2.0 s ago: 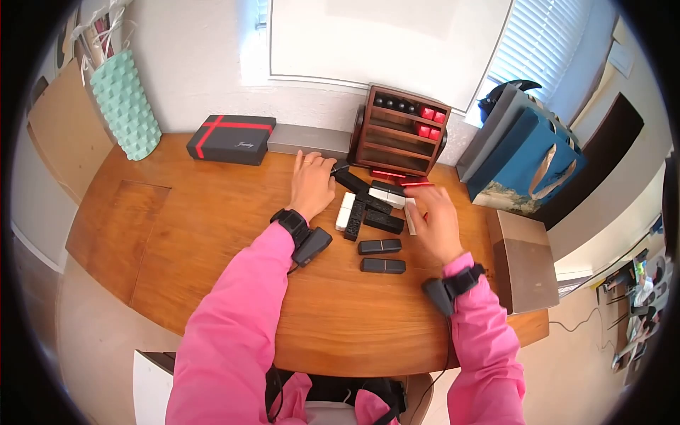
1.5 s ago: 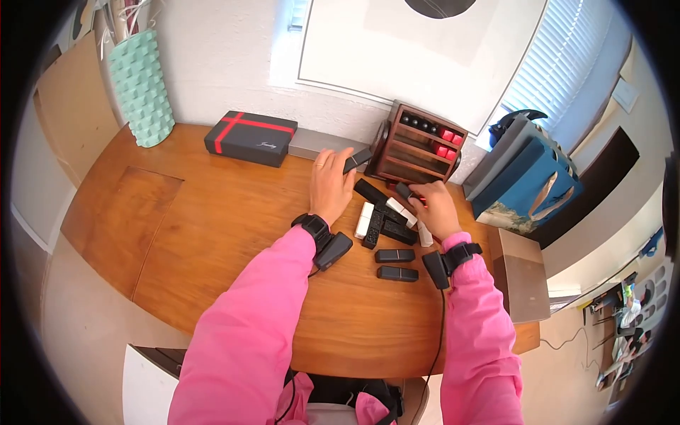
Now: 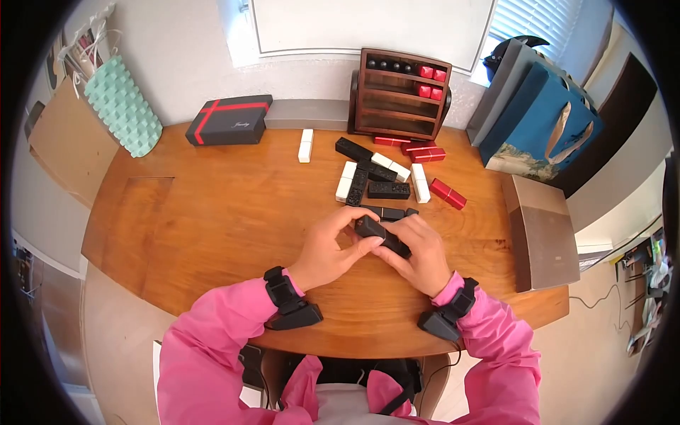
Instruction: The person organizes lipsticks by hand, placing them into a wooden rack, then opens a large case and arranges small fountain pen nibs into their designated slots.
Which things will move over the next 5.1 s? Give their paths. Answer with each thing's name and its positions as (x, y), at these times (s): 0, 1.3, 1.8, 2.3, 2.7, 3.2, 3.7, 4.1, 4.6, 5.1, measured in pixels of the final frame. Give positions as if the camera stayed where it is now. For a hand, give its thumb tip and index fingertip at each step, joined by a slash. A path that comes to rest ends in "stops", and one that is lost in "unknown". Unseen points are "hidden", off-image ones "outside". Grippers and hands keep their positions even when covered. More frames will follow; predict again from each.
matte black lipstick: (382, 236) (381, 258) (390, 275) (377, 248) (381, 255) (378, 251) (384, 250) (391, 258) (376, 283) (376, 283)
left hand: (376, 241)/(374, 220) (386, 267)/(381, 249) (383, 282)/(394, 268) (384, 254)/(374, 245) (374, 233)/(364, 231) (377, 240)/(384, 219) (372, 239)/(374, 228) (374, 244)/(382, 237) (361, 236)/(360, 217) (378, 246)/(375, 220)
right hand: (375, 252)/(383, 226) (376, 266)/(380, 246) (380, 277)/(365, 257) (374, 263)/(380, 247) (370, 266)/(395, 257) (369, 269)/(382, 254) (377, 264)/(376, 242) (376, 267)/(376, 250) (372, 287)/(374, 268) (380, 255)/(385, 228)

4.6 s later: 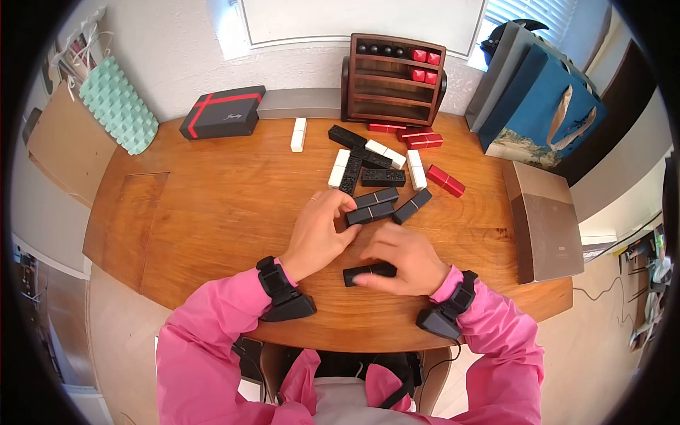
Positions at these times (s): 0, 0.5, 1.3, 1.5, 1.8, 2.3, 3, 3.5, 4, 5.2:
matte black lipstick: (370, 214) (373, 228) (369, 220) (375, 235) (380, 251) (365, 228) (370, 226) (376, 225) (374, 234) (365, 245)
matte black lipstick: (369, 274) (369, 274) (369, 274) (369, 274) (369, 274) (369, 274) (369, 274) (369, 274) (369, 274) (365, 259)
left hand: (355, 225)/(352, 205) (370, 236)/(366, 209) (377, 230)/(367, 215) (382, 244)/(376, 230) (381, 259)/(388, 238) (372, 233)/(367, 221) (341, 196)/(353, 189) (359, 215)/(370, 195) (368, 226)/(363, 225) (365, 256)/(368, 227)
right hand: (365, 279)/(367, 258) (373, 244)/(377, 216) (372, 240)/(372, 212) (378, 241)/(381, 214) (369, 255)/(364, 227) (374, 247)/(372, 221) (371, 241)/(375, 221) (376, 241)/(379, 221) (373, 250)/(377, 231) (379, 274)/(379, 238)

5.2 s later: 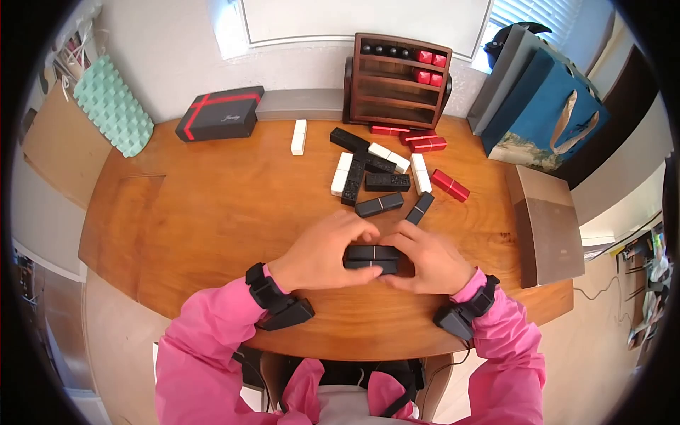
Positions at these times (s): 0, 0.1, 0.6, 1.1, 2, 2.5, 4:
matte black lipstick: (372, 253) (374, 253) (398, 234) (351, 71) (375, 70) (370, 69) (366, 69)
matte black lipstick: (371, 267) (371, 267) (385, 248) (367, 77) hidden hidden (379, 70)
left hand: (371, 265)/(374, 234) (367, 272)/(376, 240) (376, 262)/(379, 220) (375, 79)/(353, 60) (412, 94)/(399, 78) (394, 102)/(389, 77) (393, 241)/(395, 246)
right hand: (385, 282)/(385, 245) (386, 278)/(385, 244) (395, 265)/(399, 234) (419, 213)/(434, 177) (415, 218)/(422, 189) (415, 218)/(421, 191) (367, 309)/(365, 287)

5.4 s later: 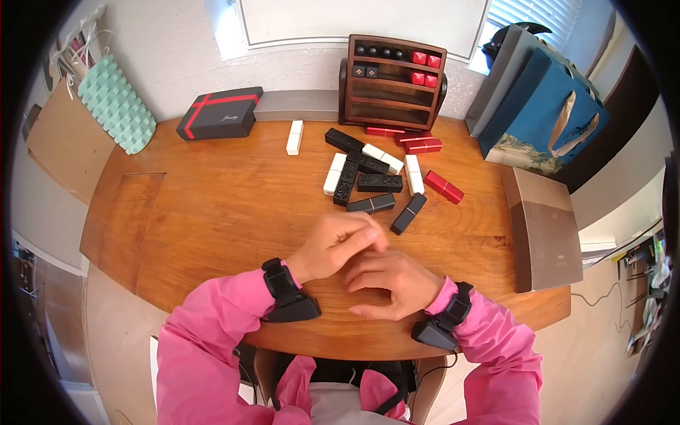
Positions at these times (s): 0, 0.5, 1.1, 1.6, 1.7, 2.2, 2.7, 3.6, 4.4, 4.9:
matte black lipstick: (371, 204) (371, 204) (371, 204) (368, 200) (371, 194) (395, 201) stops
matte black lipstick: (408, 214) (408, 214) (408, 214) (404, 218) (401, 210) (380, 234) (386, 232) (380, 230) (383, 239) (388, 249)
left hand: (375, 229)/(375, 250) (381, 237)/(384, 255) (362, 223)/(362, 234) (356, 214)/(352, 198) (357, 208)/(353, 193) (374, 245)/(378, 223) (387, 249)/(382, 210) (375, 239)/(378, 209) (382, 251)/(377, 234) (379, 259)/(390, 241)
right hand: (355, 311)/(356, 291) (358, 307)/(356, 291) (365, 285)/(369, 278) (399, 232)/(402, 216) (395, 234)/(400, 215) (373, 252)/(380, 233) (379, 243)/(383, 221) (374, 248)/(375, 227) (377, 250)/(378, 223) (381, 255)/(372, 234)

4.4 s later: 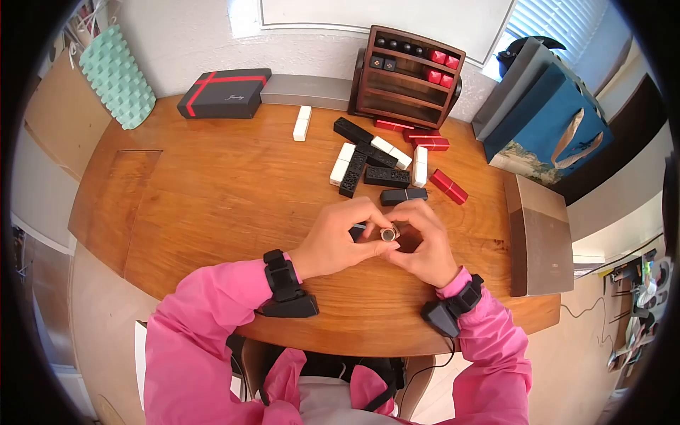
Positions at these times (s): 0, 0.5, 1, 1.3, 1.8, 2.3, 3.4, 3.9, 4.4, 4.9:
matte black lipstick: (404, 195) (404, 195) (404, 195) (404, 195) (404, 195) (404, 195) (404, 195) (383, 221) (389, 226) (385, 219)
matte black lipstick: (389, 234) (393, 244) (392, 250) (387, 228) (393, 233) (395, 217) (423, 215) (421, 230) (423, 234) (413, 232)
left hand: (390, 246)/(387, 229) (386, 254)/(400, 237) (386, 257)/(399, 243) (384, 230)/(380, 220) (359, 197)/(360, 180) (375, 207)/(385, 189) (379, 217)/(393, 193) (376, 234)/(385, 211) (380, 240)/(384, 216) (385, 231)/(387, 195)
right hand: (383, 245)/(387, 217) (387, 250)/(380, 229) (387, 252)/(378, 232) (386, 241)/(388, 217) (383, 243)/(390, 229) (390, 232)/(398, 208) (414, 211)/(416, 190) (398, 230)/(406, 199) (391, 239)/(399, 209) (388, 235)/(397, 212)

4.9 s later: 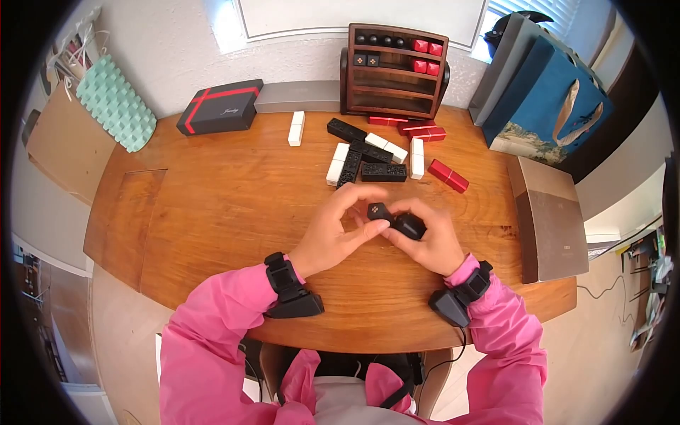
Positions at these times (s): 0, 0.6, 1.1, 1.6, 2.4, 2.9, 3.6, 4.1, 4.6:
matte black lipstick: (382, 215) (388, 213) (382, 238) (386, 247) (379, 221) (381, 214) (372, 207) (376, 217) (373, 226)
matte black lipstick: (410, 225) (413, 221) (408, 232) (407, 234) (410, 226) (414, 222) (416, 212) (394, 217) (390, 225)
left hand: (382, 227)/(381, 190) (325, 177)/(328, 168) (387, 248)/(384, 229) (390, 261)/(399, 240) (352, 195)/(356, 176) (365, 207)/(366, 185) (370, 216)/(366, 186) (375, 228)/(377, 196) (379, 236)/(386, 210)
right hand: (386, 231)/(393, 207) (385, 229)/(396, 210) (387, 245)/(386, 223) (387, 248)/(380, 225) (381, 237)/(391, 220) (384, 232)/(392, 212) (400, 221)/(399, 195) (391, 230)/(389, 190) (390, 233)/(389, 187)

